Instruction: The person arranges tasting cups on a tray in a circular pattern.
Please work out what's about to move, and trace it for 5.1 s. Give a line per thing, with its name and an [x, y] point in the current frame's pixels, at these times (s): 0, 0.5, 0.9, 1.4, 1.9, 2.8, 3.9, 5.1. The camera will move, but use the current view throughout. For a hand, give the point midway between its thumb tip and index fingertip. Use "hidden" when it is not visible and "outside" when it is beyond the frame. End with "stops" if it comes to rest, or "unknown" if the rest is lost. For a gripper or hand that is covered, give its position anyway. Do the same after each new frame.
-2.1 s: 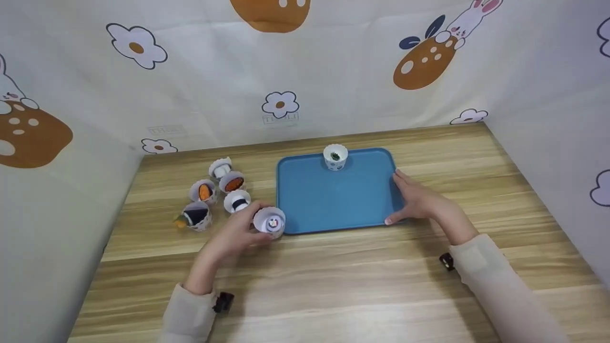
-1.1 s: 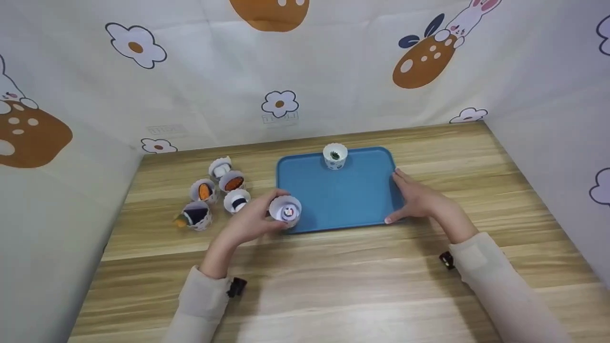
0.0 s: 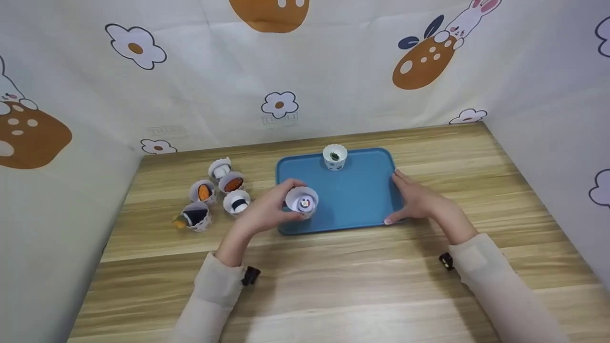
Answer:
paper cup with smiley-face piece: [302, 202] [310, 199] [314, 194] [320, 189] [329, 183] [338, 172] [352, 160] [359, 159]
left hand: [303, 204] [310, 201] [314, 196] [321, 191] [329, 185] [336, 174] [349, 161] [355, 160]

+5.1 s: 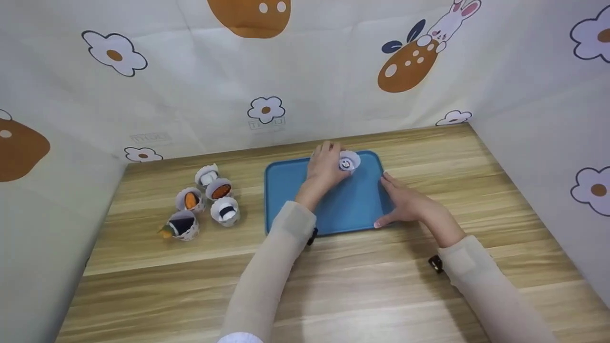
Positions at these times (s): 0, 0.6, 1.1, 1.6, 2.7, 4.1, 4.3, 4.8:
left hand: [343, 163] [342, 167] [340, 169] [334, 167] [327, 167] [309, 178] [307, 181] [296, 195]

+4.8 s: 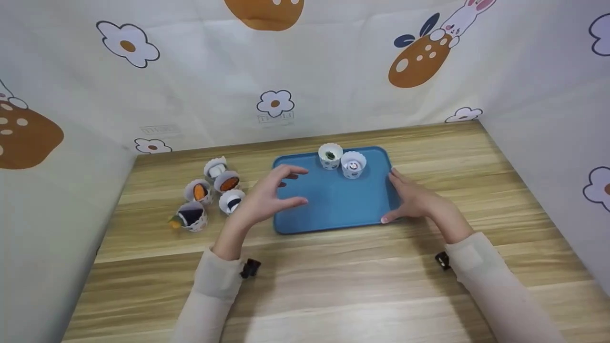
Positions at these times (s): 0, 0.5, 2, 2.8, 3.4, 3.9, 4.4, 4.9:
left hand: [304, 189] [283, 192] [238, 201] [229, 201] [230, 204] [233, 205] [236, 207] [239, 206]

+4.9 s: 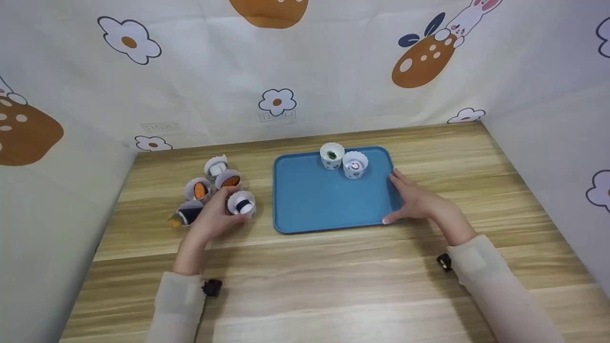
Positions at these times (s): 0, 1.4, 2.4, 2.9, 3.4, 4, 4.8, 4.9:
paper cup with black-banded white sushi: [242, 205] [244, 206] [248, 204] [254, 203] [262, 200] [272, 195] [284, 191] [285, 191]
left hand: [240, 205] [240, 208] [242, 207] [248, 205] [257, 202] [268, 198] [280, 193] [281, 193]

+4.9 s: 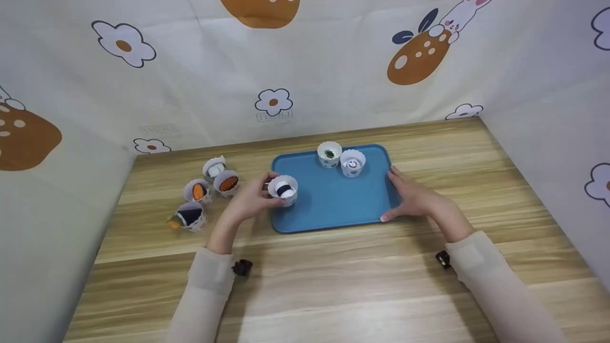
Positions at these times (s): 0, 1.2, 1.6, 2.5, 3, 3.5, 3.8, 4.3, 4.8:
paper cup with black-banded white sushi: [283, 191] [306, 186] [314, 186] [329, 186] [337, 187] [345, 187] [350, 187] stops
left hand: [279, 193] [303, 189] [311, 189] [325, 189] [333, 190] [341, 190] [345, 190] stops

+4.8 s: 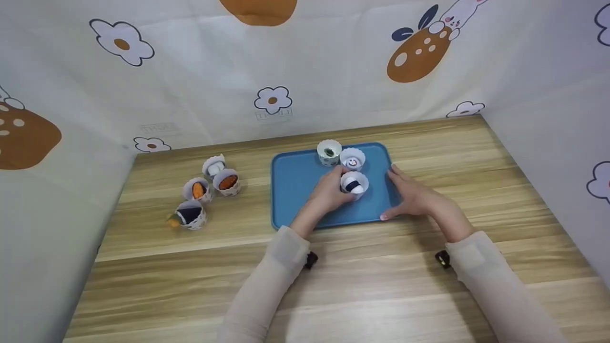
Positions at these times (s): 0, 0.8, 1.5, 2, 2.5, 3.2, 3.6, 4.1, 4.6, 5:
left hand: [349, 188] [347, 183] [340, 183] [339, 186] [338, 189] [331, 191] [324, 191] [315, 191] [303, 192] [291, 190]

